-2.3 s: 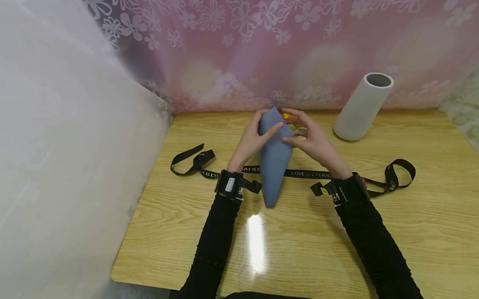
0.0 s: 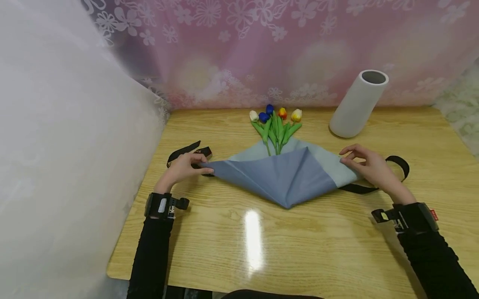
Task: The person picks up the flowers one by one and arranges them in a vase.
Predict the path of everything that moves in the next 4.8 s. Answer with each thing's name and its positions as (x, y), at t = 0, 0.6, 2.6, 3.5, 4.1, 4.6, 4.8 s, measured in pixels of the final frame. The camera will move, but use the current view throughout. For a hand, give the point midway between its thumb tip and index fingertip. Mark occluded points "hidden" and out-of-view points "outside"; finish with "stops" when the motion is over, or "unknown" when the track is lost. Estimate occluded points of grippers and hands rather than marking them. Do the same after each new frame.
blue wrapping sheet: (283, 174) (286, 177) (284, 181) (276, 167) (274, 166) (276, 185) (276, 191)
left hand: (214, 171) (213, 180) (227, 185) (260, 183) (246, 160) (240, 207) (238, 216)
right hand: (343, 158) (359, 147) unknown

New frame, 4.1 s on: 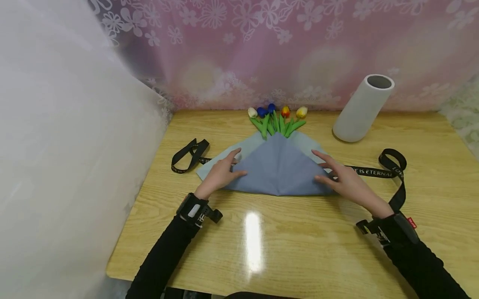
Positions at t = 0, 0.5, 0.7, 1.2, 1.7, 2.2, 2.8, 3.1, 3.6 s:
blue wrapping sheet: (277, 169) (279, 188) (278, 194) (277, 194) (281, 195) stops
white ceramic vase: (363, 108) (363, 108) (363, 108) (363, 108) (363, 108) (363, 108) (362, 109) (359, 111) (349, 122)
left hand: (249, 162) (242, 209) (240, 218) (247, 184) (252, 155) (359, 96) (370, 92) (367, 95) (358, 106)
right hand: (317, 166) (321, 215) (324, 222) (316, 189) (367, 163) (384, 101) (376, 100) (374, 101) (361, 113)

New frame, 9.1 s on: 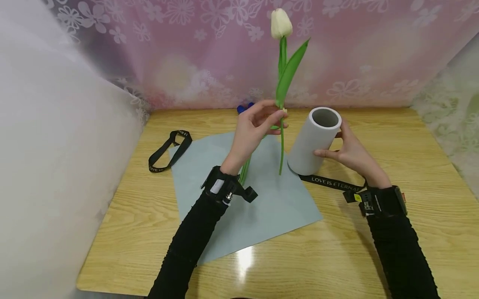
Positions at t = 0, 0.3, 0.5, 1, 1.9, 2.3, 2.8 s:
white tulip: (283, 81) (312, 49) (318, 17) (327, 35) (343, 85) (346, 93) (352, 95)
left hand: (284, 110) (310, 80) (320, 52) (330, 65) (335, 114) (335, 116) (316, 99)
right hand: (324, 134) (324, 134) (323, 134) (325, 133) (328, 126) stops

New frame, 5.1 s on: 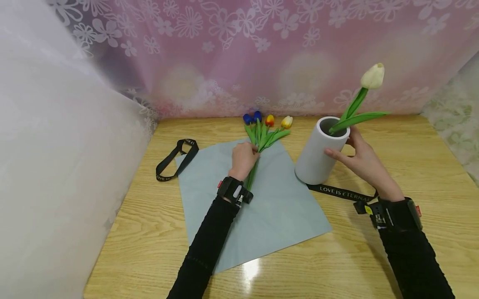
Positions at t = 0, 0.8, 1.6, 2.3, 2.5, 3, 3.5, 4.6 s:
orange-yellow tulip: (264, 135) (268, 135) (276, 124) (279, 108) (280, 107) (280, 104) (283, 98) (282, 86)
left hand: (262, 151) (259, 148) (268, 138) (271, 130) (273, 129) (275, 128) (278, 125) (283, 119)

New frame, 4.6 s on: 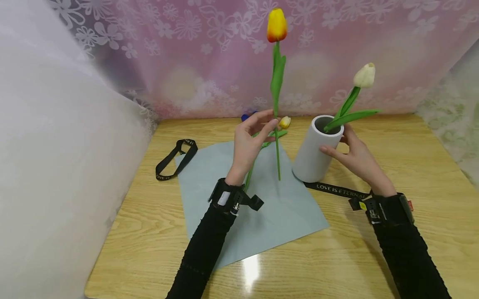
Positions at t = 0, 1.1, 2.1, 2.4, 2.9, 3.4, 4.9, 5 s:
orange-yellow tulip: (277, 86) (274, 57) (325, 63) (340, 76) (341, 88) (338, 99) stops
left hand: (279, 117) (294, 84) (329, 94) (328, 108) (326, 119) (318, 112) (261, 144) (261, 147)

